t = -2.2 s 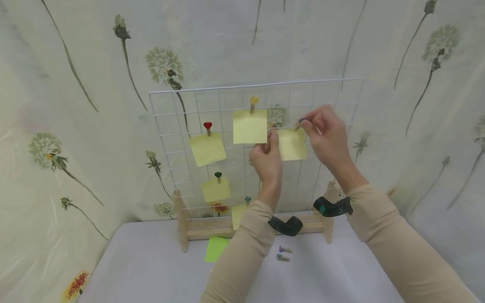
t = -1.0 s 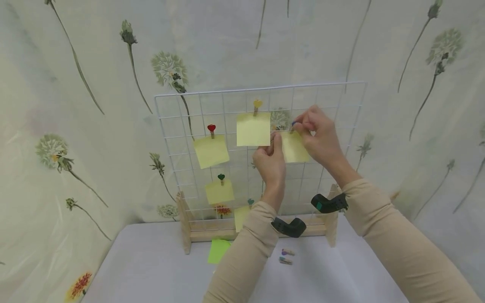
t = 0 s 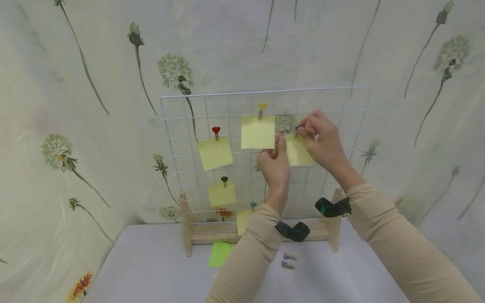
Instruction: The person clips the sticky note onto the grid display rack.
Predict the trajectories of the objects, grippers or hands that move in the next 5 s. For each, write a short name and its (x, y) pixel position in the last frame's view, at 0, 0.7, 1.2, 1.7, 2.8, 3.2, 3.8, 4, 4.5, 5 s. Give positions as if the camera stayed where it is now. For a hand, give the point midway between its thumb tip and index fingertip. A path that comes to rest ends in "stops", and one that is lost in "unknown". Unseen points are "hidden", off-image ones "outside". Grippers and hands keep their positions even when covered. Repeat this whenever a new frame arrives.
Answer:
left hand: (291, 137) (291, 137) (291, 137) (291, 137) (295, 141) (296, 145) (297, 159) (298, 160) (296, 167) (291, 172)
right hand: (312, 134) (311, 134) (310, 134) (311, 134) (315, 138) (316, 137) (319, 138) (320, 138) (326, 142) (323, 156)

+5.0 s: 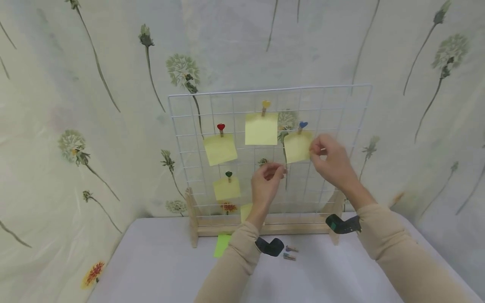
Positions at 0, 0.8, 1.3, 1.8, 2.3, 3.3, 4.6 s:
left hand: (292, 166) (282, 174) (275, 182) (267, 204) (259, 213) (243, 235) (252, 250)
right hand: (322, 152) (321, 178) (315, 192) (310, 212) (307, 221) (310, 240) (303, 242)

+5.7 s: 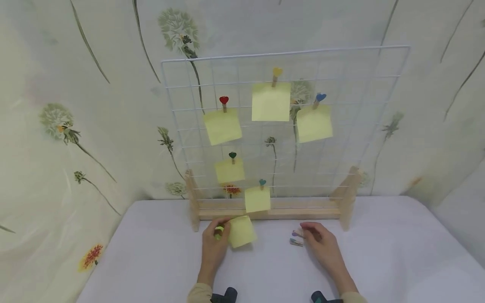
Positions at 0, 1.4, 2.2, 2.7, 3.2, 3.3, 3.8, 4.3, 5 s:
yellow sticky note: (241, 231) (279, 194) (276, 177) (270, 165) (267, 165) stops
purple heart clothespin: (299, 234) (300, 230) (306, 225) (303, 225) (305, 225) stops
left hand: (240, 218) (272, 185) (271, 174) (267, 167) (266, 164) (266, 164) (266, 163) stops

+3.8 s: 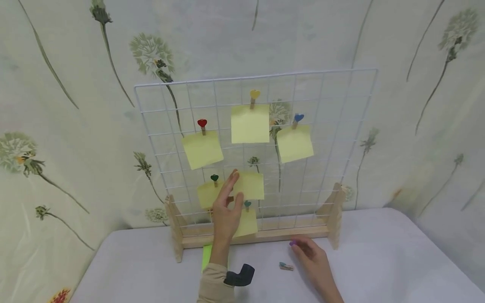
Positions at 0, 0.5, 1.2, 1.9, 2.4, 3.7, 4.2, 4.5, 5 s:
purple heart clothespin: (294, 243) (296, 243) (296, 243) (299, 224) (291, 202) (273, 184) (266, 179) (265, 176) (263, 173)
right hand: (300, 239) (301, 238) (306, 237) (308, 221) (300, 200) (282, 183) (273, 178) (273, 177) (270, 172)

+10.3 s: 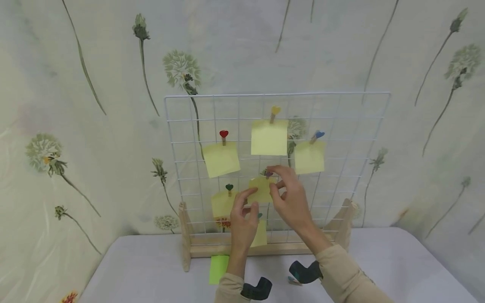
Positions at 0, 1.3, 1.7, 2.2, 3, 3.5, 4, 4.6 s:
left hand: (265, 194) (275, 205) (275, 207) (275, 212) (268, 226) (243, 233) (224, 249) (221, 250)
right hand: (278, 176) (322, 265) (319, 265) (315, 260) stops

